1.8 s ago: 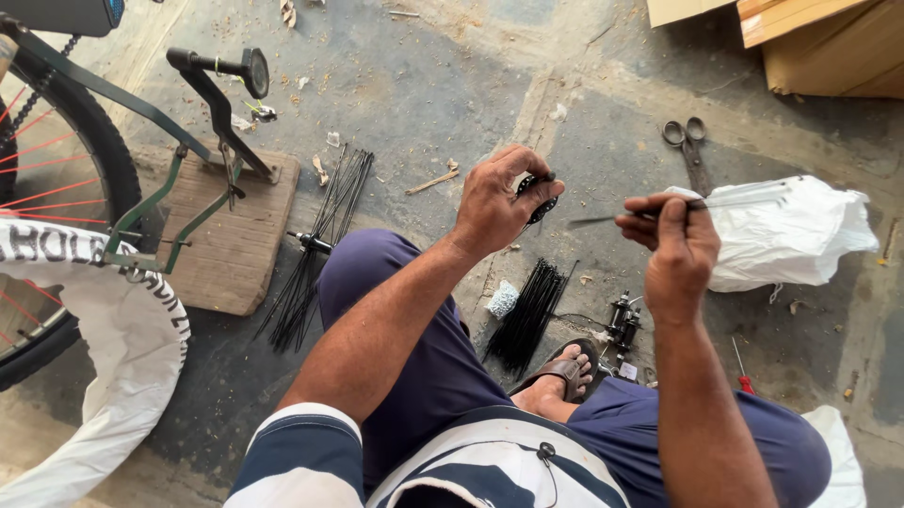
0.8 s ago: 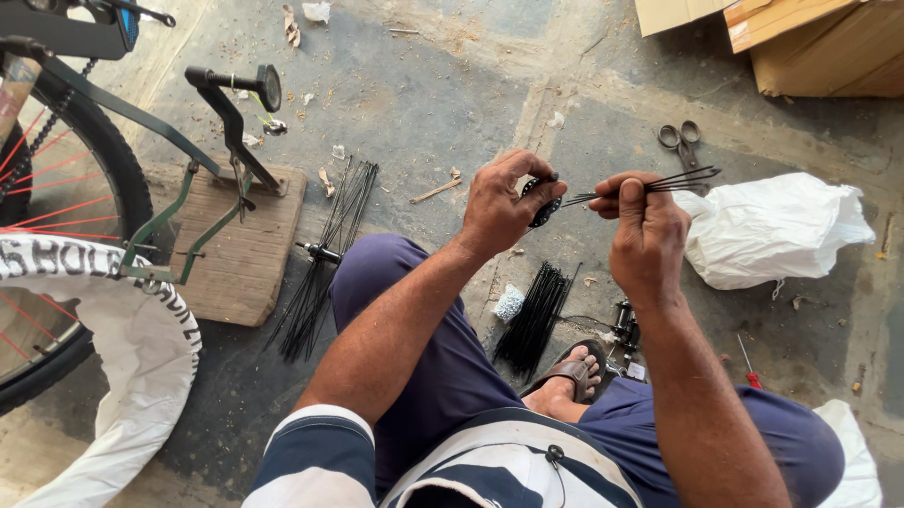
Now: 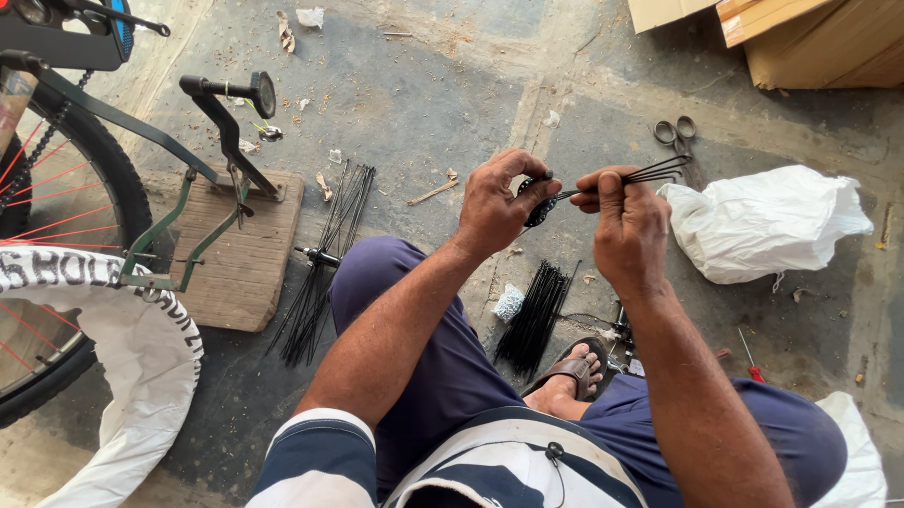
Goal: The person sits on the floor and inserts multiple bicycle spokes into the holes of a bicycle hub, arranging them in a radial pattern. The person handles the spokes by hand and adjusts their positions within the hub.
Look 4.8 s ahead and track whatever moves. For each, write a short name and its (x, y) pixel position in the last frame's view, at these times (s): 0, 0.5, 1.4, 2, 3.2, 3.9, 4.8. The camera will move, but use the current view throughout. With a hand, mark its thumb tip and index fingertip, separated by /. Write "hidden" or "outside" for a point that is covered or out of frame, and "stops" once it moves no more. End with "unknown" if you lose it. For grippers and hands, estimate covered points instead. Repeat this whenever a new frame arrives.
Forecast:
black bicycle hub: (537, 202) (545, 181) (532, 191) (540, 183) (541, 190) (536, 197) (534, 193)
small bunch of black spokes: (624, 178) (634, 163) (603, 164) (620, 147) (583, 167) (568, 182) hidden
left hand: (559, 186)/(546, 183) (562, 167)/(554, 161) (541, 183)/(538, 177) (552, 173)/(554, 163) (549, 183)/(550, 176) (542, 189)/(544, 183) (533, 192)/(537, 186)
right hand: (606, 175)/(590, 183) (623, 156)/(607, 162) (591, 161)/(581, 170) (614, 136)/(601, 149) (575, 162)/(572, 166) (558, 179)/(556, 182) (529, 251)/(542, 250)

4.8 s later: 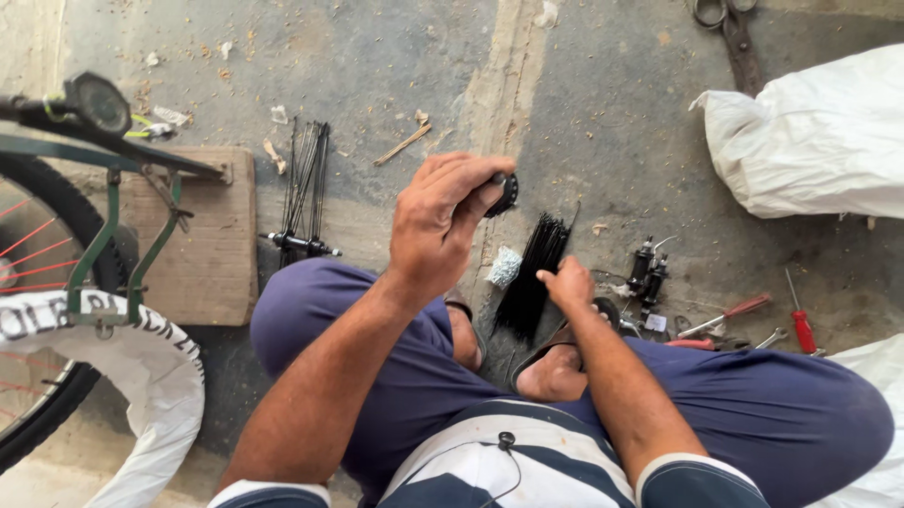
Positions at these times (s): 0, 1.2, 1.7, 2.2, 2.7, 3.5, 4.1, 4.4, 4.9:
black bicycle hub: (499, 193) (492, 214) (495, 211) (451, 249) (431, 287) (455, 296) (444, 304) (446, 284) (441, 296)
large bunch of black spokes: hidden (649, 238) (652, 243) (623, 293) outside (822, 454) (693, 333) (687, 325) (734, 330)
left hand: (497, 187)/(507, 165) (494, 206)/(499, 179) (499, 202)/(506, 178) (456, 234)/(461, 207) (437, 273)/(452, 247) (464, 281)/(477, 257) (437, 287)/(451, 263) (435, 266)/(451, 241) (447, 278)/(465, 244)
right hand: (528, 262)/(558, 254) (639, 209)/(639, 202) (655, 207)/(650, 211) (614, 264)/(620, 239) outside outside (638, 334)/(622, 303) (653, 340)/(638, 307) (658, 335)/(645, 304)

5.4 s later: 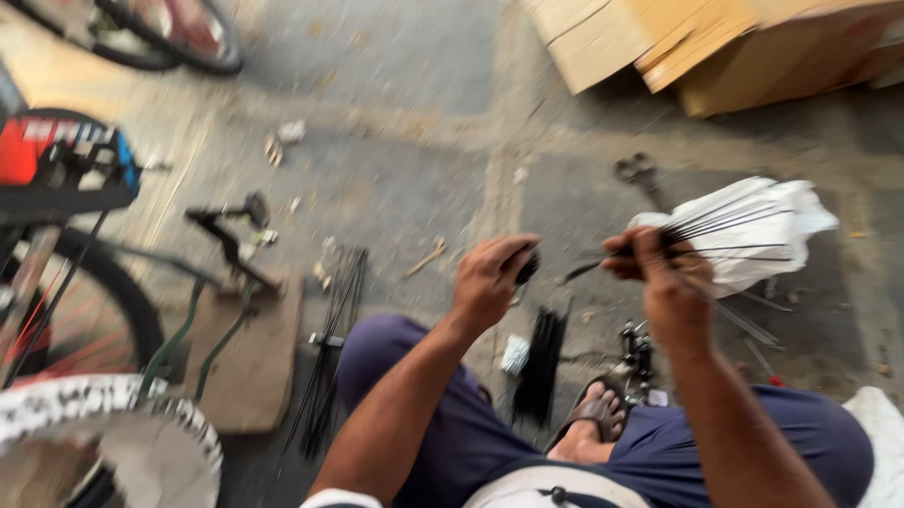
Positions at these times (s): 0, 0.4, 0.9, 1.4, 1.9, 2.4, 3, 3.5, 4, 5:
large bunch of black spokes: (664, 240) (639, 235) (576, 250) (589, 272) (621, 244) (626, 231) (629, 226) (583, 259) (621, 233) (624, 271)
left hand: (526, 252)/(532, 239) (533, 255)/(538, 244) (540, 262)/(547, 249) (539, 258)/(548, 250) (537, 258)/(546, 248) (529, 257)/(540, 250) (528, 253)/(538, 247) (532, 253)/(544, 248) stops
right hand: (647, 234)/(625, 238) (619, 230)/(601, 235) (553, 248)/(559, 249) (567, 258)/(557, 259) (590, 235)/(578, 246) (602, 221)/(591, 235) (604, 214)/(592, 228) (564, 235)/(560, 247) (596, 213)/(577, 243) (580, 274)/(582, 263)

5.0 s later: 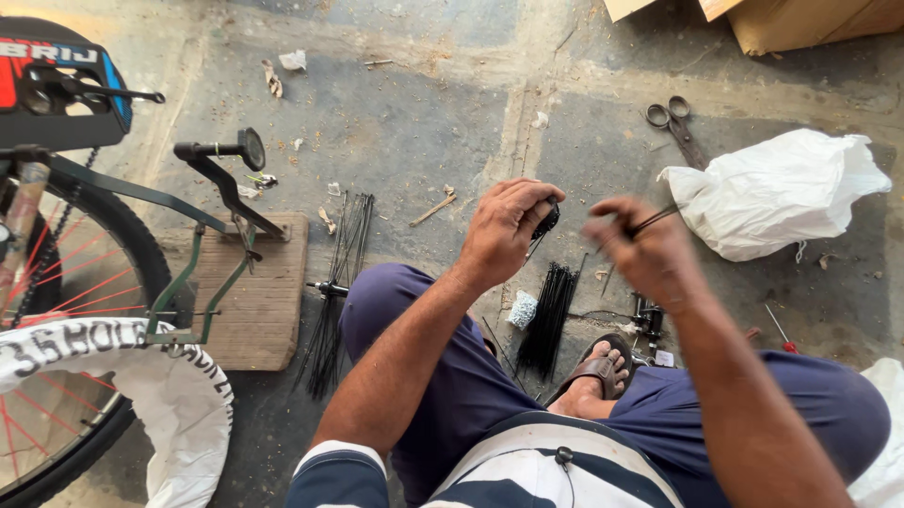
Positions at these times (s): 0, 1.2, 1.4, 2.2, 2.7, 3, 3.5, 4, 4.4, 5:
black bicycle hub: (544, 219) (648, 265) (704, 250) (764, 182) (713, 206) (624, 208) (553, 218) (539, 261) (533, 304) (540, 321)
large bunch of black spokes: (638, 227) outside outside outside (738, 254) (757, 321) outside (810, 359) (720, 338) (662, 380)
left hand: (551, 204)/(559, 195) (646, 141)/(653, 144) (568, 194)/(578, 254) (728, 293)/(737, 295) (662, 258)/(619, 266) (608, 197)/(548, 204) (495, 184)/(477, 192) (498, 225)/(460, 229) (497, 253)/(453, 244) (511, 271)/(468, 256)
right hand: (591, 228)/(595, 216) (769, 163)/(774, 159) (839, 136)/(836, 137) (834, 135)/(849, 172) (684, 256)/(702, 225) (713, 301)/(707, 283) outside/(882, 397) (775, 332)/(736, 326) (671, 312)/(650, 309) (598, 355)/(603, 341)

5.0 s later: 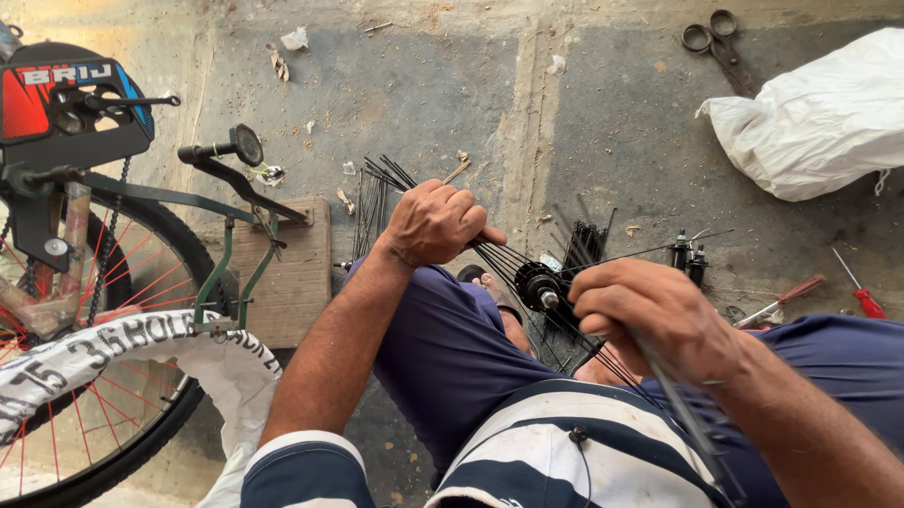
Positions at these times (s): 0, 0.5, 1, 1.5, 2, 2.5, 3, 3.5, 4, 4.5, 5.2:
black bicycle hub: (538, 286) (538, 284) (539, 284) (537, 279) (527, 261) (523, 263) (528, 260) (543, 251) (549, 245) (556, 242) (557, 231)
large bunch of black spokes: (643, 346) (707, 316) (664, 330) (624, 336) (713, 281) (641, 287) (602, 288) (713, 260) (773, 270) (686, 254) (730, 209)
left hand: (506, 238)/(460, 228) (503, 232)/(459, 224) (503, 232)/(459, 224) (501, 228)/(459, 222) (487, 209)/(446, 210) (488, 210)/(446, 210) (491, 207)/(445, 210) (496, 204)/(451, 207) (497, 198)/(453, 204) (502, 197)/(461, 201) (500, 188)/(459, 196)
right hand: (577, 323)/(584, 308) (646, 309)/(623, 291) (595, 308)/(592, 300) (557, 316)/(562, 300) (641, 246)/(619, 230) (582, 257)/(578, 243) (565, 261)/(569, 239) (649, 233)/(627, 212) (680, 226)/(654, 209) (623, 231)/(613, 224) (662, 217)/(651, 213)

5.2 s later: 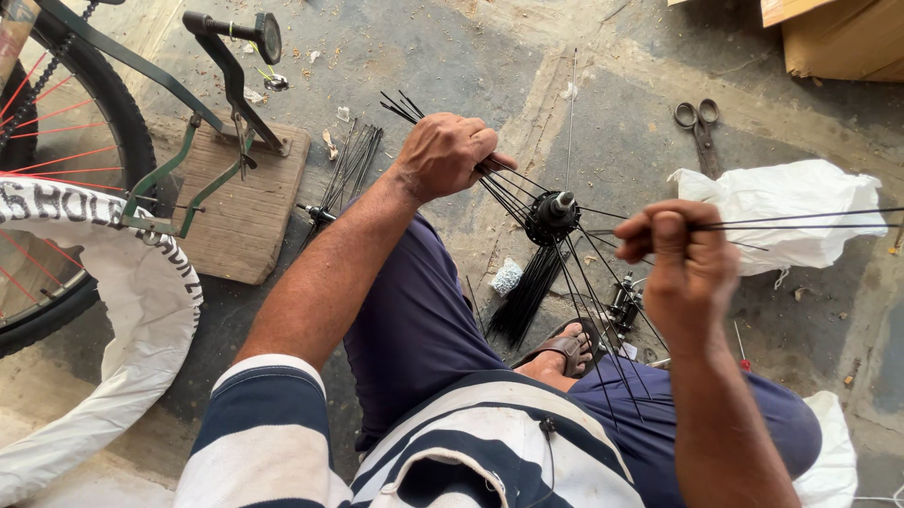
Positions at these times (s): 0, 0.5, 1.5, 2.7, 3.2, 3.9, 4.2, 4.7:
black bicycle hub: (552, 217) (551, 220) (553, 222) (554, 220) (553, 220) (554, 187) (550, 143) (541, 111)
large bunch of black spokes: (720, 226) (696, 217) (688, 215) (681, 230) (733, 204) (595, 179) hidden hidden
left hand: (515, 162)/(473, 157) (514, 165)/(475, 159) (517, 167)/(474, 162) (516, 164)/(475, 159) (517, 165)/(475, 161) (506, 144)/(460, 146) (486, 117)/(458, 127) (487, 86)/(446, 105)
right hand: (665, 218)/(653, 215) (615, 215)/(602, 219) (613, 221)/(606, 219) (651, 221)/(673, 175) (636, 214)/(668, 187) (626, 224)/(644, 204) (490, 308)/(487, 306) (486, 293)/(492, 296)

